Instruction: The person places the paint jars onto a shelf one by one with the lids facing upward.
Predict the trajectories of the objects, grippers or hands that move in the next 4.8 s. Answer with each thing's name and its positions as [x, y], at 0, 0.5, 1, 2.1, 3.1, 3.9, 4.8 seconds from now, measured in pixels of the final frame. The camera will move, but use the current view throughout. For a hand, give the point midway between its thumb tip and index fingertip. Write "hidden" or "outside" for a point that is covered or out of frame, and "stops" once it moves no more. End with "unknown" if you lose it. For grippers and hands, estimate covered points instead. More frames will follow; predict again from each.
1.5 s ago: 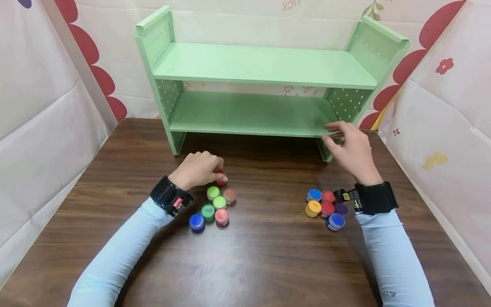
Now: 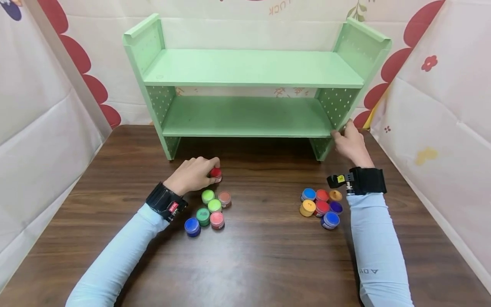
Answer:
paint jar with red lid: [216, 175] [217, 171] [214, 147] [165, 72] [168, 65] stops
left hand: [226, 176] [227, 171] [224, 147] [174, 66] [175, 61] [169, 56] [193, 111]

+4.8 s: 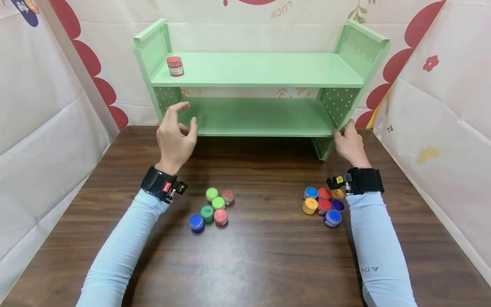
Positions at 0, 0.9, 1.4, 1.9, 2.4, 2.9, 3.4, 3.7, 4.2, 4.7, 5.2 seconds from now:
paint jar with brown lid: [228, 198] [228, 198] [230, 194] [227, 185] [227, 184] [228, 184] [229, 183] [230, 175] [226, 152] [205, 91] [198, 71]
left hand: [198, 111] [236, 192] [241, 192] [241, 180] [239, 186] [240, 185] [239, 184] [240, 173] [236, 151] [214, 88] [207, 65]

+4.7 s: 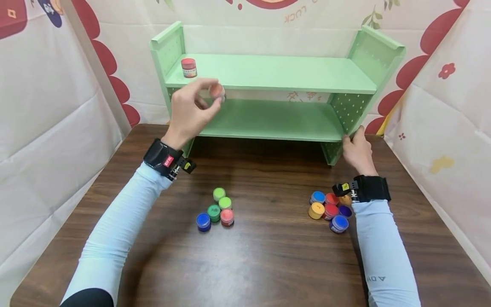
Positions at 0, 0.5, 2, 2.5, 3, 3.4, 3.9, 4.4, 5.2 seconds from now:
paint jar with brown lid: [218, 93] [212, 73] [213, 68] stops
paint jar with lime green lid: [219, 195] [219, 195] [219, 195] [219, 195] [219, 195] [219, 195] [219, 195] [225, 188] [234, 175]
left hand: [227, 90] [221, 68] [221, 63] [219, 82] [236, 120] [244, 145] [232, 188] [235, 186] [245, 172]

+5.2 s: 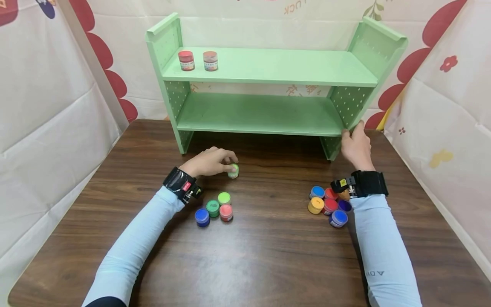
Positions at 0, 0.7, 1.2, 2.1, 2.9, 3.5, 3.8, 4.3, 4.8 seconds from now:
paint jar with lime green lid: [233, 171] [233, 170] [234, 168] [235, 138] [230, 75] [234, 66] [234, 64] stops
left hand: [244, 167] [244, 171] [245, 168] [247, 137] [241, 73] [242, 63] stops

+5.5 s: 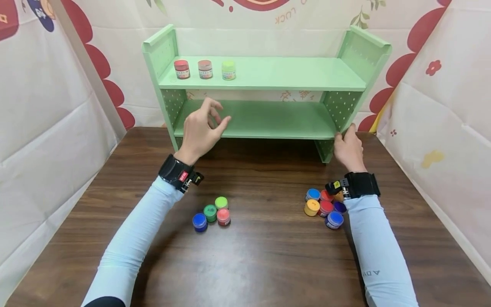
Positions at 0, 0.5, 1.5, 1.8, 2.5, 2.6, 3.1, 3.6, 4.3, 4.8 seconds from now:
paint jar with lime green lid: [222, 204] [222, 204] [222, 201] [225, 196] [227, 186] [229, 184] [231, 177] [231, 173] stops
left hand: [234, 113] [242, 160] [232, 194] [235, 190] [236, 184] [237, 181] [241, 174] stops

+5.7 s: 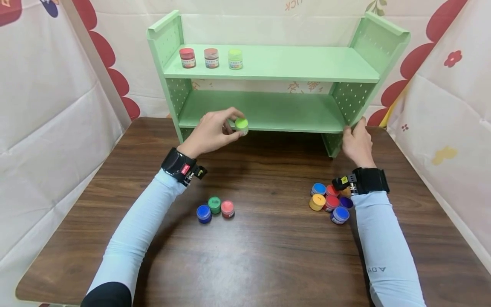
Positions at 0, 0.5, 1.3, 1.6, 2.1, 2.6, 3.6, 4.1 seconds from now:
paint jar with lime green lid: [242, 126] [253, 84] [259, 63] stops
left hand: [251, 126] [263, 82] [270, 62] [271, 60] [272, 58] [269, 57] [250, 128] [252, 151]

